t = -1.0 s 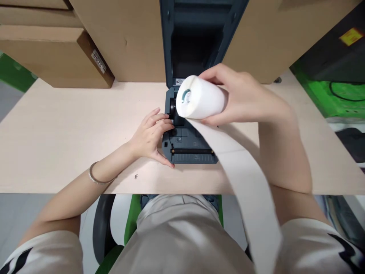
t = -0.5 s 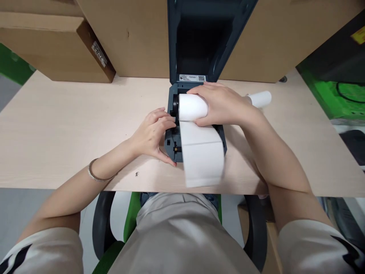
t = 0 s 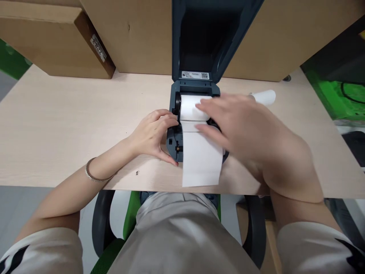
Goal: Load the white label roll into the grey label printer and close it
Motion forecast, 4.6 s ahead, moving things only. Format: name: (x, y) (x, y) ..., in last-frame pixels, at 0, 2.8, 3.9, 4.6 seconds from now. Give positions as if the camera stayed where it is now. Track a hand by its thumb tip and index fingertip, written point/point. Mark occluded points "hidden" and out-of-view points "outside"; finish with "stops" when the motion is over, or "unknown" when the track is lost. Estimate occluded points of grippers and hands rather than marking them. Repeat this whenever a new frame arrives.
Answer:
grey label printer: (197, 113) (206, 113) (201, 117) (202, 117)
right hand: (195, 127)/(194, 111) (216, 91)/(204, 64) (211, 121)/(196, 78) (211, 120)/(196, 82)

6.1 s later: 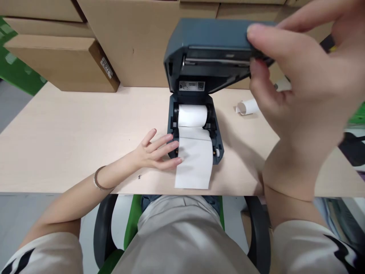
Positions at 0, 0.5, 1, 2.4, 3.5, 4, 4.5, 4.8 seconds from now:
large white label roll: (193, 116) (193, 116) (193, 116) (230, 73) (223, 101) stops
small white paper roll: (248, 107) (248, 107) (248, 107) (248, 107) (248, 107) (251, 106) (269, 81) (204, 113)
left hand: (174, 163)/(182, 163) (177, 159)/(184, 164) (179, 162)/(182, 166) (177, 172)/(184, 125) stops

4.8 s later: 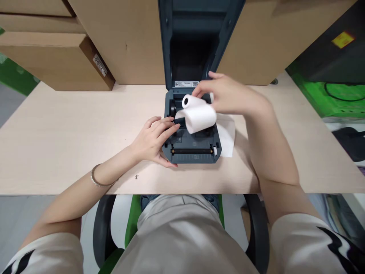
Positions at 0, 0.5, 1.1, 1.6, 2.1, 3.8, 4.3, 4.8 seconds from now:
small white paper roll: (197, 110) (188, 115) (186, 120) stops
left hand: (175, 171)/(180, 125) (175, 170)/(181, 124) (174, 170)/(178, 123) (175, 170)/(180, 125) (176, 171)/(180, 126) (178, 168)/(186, 172) (176, 163)/(183, 193) (179, 164)/(185, 155)
right hand: (202, 103)/(199, 97) (192, 111)/(197, 120) (198, 154)/(187, 156) (205, 170)/(197, 167) (193, 182)/(187, 162) unknown

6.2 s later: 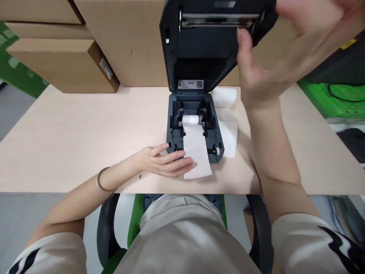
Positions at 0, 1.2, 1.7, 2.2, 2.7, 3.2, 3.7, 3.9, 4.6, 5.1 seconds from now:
large white label roll: (224, 97) (224, 97) (224, 97) (224, 97) (224, 97) (224, 97) (223, 95) (235, 83) (183, 102) (176, 105)
small white paper roll: (190, 120) (193, 125) (194, 125) (201, 109) (261, 91) (256, 98) stops
left hand: (180, 163)/(188, 170) (158, 133)/(171, 116) (177, 136)/(188, 111) (172, 134)/(182, 110) (173, 135)/(187, 112) (173, 134)/(186, 115) (172, 133)/(181, 111) (172, 133)/(179, 111) (173, 133)/(181, 112) (173, 131)/(180, 107)
right hand: (238, 34)/(231, 21) (188, 120)/(189, 120) (188, 118)/(192, 121) (185, 116)/(181, 110) (264, 95)/(260, 92) (252, 95)/(258, 91) (220, 109)/(216, 92) (236, 102)/(235, 83) (202, 121)/(191, 99) (201, 121)/(192, 95)

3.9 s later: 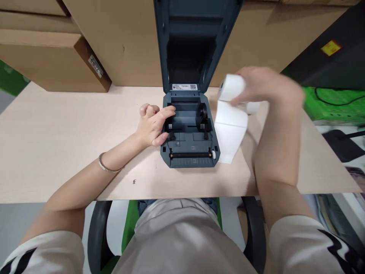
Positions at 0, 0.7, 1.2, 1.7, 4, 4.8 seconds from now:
large white label roll: (233, 88) (180, 114) (180, 113) (186, 106) (188, 118) (188, 117)
left hand: (168, 136)/(174, 113) (168, 137)/(177, 114) (168, 135)/(176, 109) (166, 135)/(172, 123) (182, 180)/(184, 170) (187, 187)/(181, 185)
right hand: (231, 105)/(230, 86) (198, 124)/(186, 101) (197, 124)/(188, 97) (197, 120)/(189, 93) (213, 159)/(210, 147) (210, 78)/(208, 50)

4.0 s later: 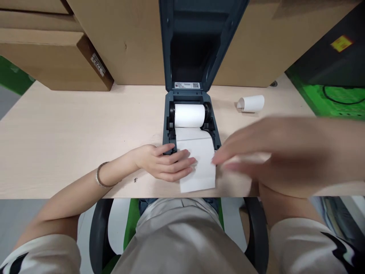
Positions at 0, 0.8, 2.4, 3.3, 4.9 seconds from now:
grey label printer: (191, 116) (191, 115) (195, 124) (194, 124) (191, 112)
large white label roll: (189, 116) (189, 115) (197, 181) stops
left hand: (183, 179)/(184, 169) (187, 186)/(181, 184) (184, 181)/(188, 175) (177, 185)/(184, 168) (179, 165)/(188, 162)
right hand: (214, 157)/(212, 145) (212, 75)/(211, 46) (195, 150)/(172, 98) (199, 148)/(179, 96) (257, 29)/outside

